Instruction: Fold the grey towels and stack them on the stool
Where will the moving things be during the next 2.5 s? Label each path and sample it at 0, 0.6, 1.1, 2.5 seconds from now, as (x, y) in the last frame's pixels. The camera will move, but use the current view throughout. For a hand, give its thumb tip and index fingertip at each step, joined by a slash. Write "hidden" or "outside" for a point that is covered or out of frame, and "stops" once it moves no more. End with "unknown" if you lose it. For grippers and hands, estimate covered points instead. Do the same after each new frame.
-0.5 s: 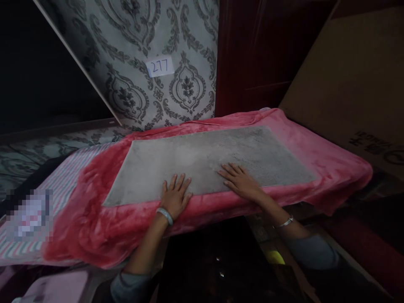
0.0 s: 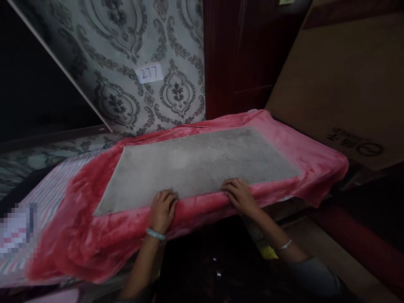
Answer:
left hand: (176, 199)/(178, 198) (171, 197)/(172, 197) (158, 200)/(158, 190) (139, 181)/(134, 170)
right hand: (225, 191)/(220, 191) (258, 179)/(252, 180) (265, 174)/(260, 166) unknown

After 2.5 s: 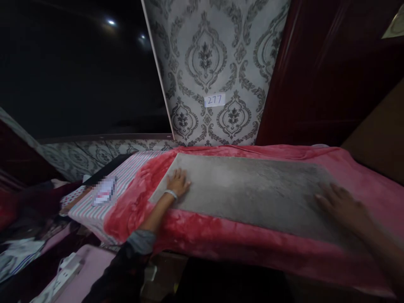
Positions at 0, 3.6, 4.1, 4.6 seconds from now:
grey towel: (249, 190) (256, 191) (288, 181) (272, 188)
left hand: (187, 182)/(184, 172) (162, 189)/(158, 192) (184, 168)/(182, 168) (228, 211)/(240, 203)

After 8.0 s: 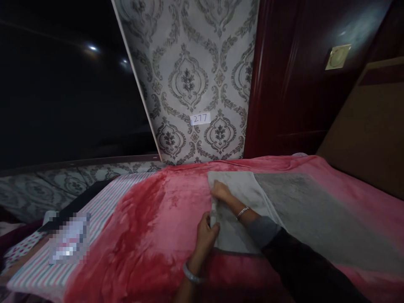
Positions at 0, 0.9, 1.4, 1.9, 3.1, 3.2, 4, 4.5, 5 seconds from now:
grey towel: (281, 210) (235, 210) (238, 215) (241, 218) (251, 209) stops
left hand: (219, 225)/(217, 217) (175, 227)/(173, 226) (180, 226)/(175, 225) (178, 225)/(175, 226) (205, 200)/(206, 190) (213, 195)/(212, 186) (223, 180)/(220, 173) (222, 222)/(225, 207) (227, 231)/(229, 214)
right hand: (213, 192)/(213, 186) (187, 207)/(185, 197) (226, 203)/(223, 192) (232, 225)/(232, 210) (219, 251)/(209, 229) (219, 253)/(209, 230) (220, 248)/(210, 226) (266, 220)/(260, 206) (304, 208)/(298, 200)

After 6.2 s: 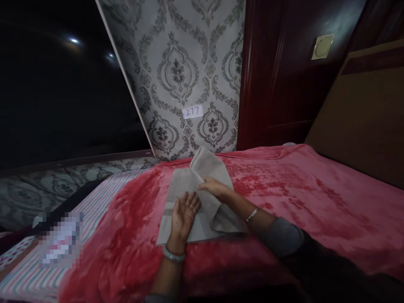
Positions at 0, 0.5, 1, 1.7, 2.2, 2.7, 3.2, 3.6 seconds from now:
grey towel: (202, 200) (202, 202) (209, 201) (211, 200) (210, 201) (207, 205) stops
left hand: (179, 196)/(189, 190) (188, 198)/(196, 196) (194, 206)/(188, 191) (192, 202)/(187, 208) (192, 202)/(187, 209) (196, 204)/(188, 207) (198, 191)/(194, 193) (199, 206)/(195, 206)
right hand: (194, 195)/(187, 189) (233, 189)/(230, 184) (239, 197)/(235, 192) (238, 197)/(234, 192) (237, 198)/(233, 192) (237, 200)/(234, 193) (232, 229)/(222, 210) (248, 235)/(235, 210)

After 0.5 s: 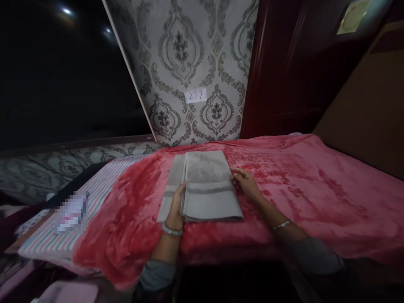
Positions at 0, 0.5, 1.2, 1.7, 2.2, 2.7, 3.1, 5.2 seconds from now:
grey towel: (201, 185) (207, 185) (209, 184) (208, 185) (206, 188) (206, 188) (207, 187) (212, 176)
left hand: (187, 182)/(195, 180) (193, 190)/(188, 175) (191, 186)/(186, 191) (191, 186)/(186, 192) (194, 187)/(187, 190) (198, 175)/(194, 177) (198, 189)/(194, 190) unknown
right hand: (232, 175)/(229, 171) (238, 183)/(233, 179) (236, 183)/(233, 178) (235, 184)/(232, 178) (235, 186)/(232, 179) (228, 211)/(220, 194) (243, 217)/(233, 195) (244, 217)/(230, 198)

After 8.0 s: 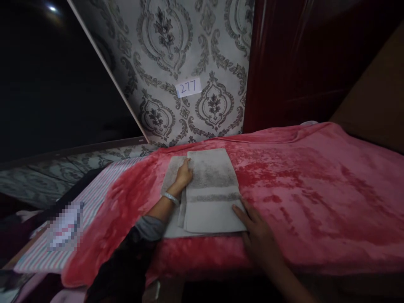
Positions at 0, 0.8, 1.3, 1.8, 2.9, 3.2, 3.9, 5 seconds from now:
left hand: (191, 170)/(189, 158) (185, 194)/(186, 178) (210, 196)/(205, 179) (209, 199)/(200, 181) (206, 211)/(202, 188) (206, 212)/(202, 188) (206, 214)/(202, 189) (231, 225)/(240, 217)
right hand: (248, 228)/(232, 206) (244, 228)/(234, 211) (216, 195)/(213, 180) (207, 187)/(201, 175) (194, 163)/(192, 154) (189, 179)/(182, 172) (183, 157)/(182, 151) (209, 157)/(206, 152)

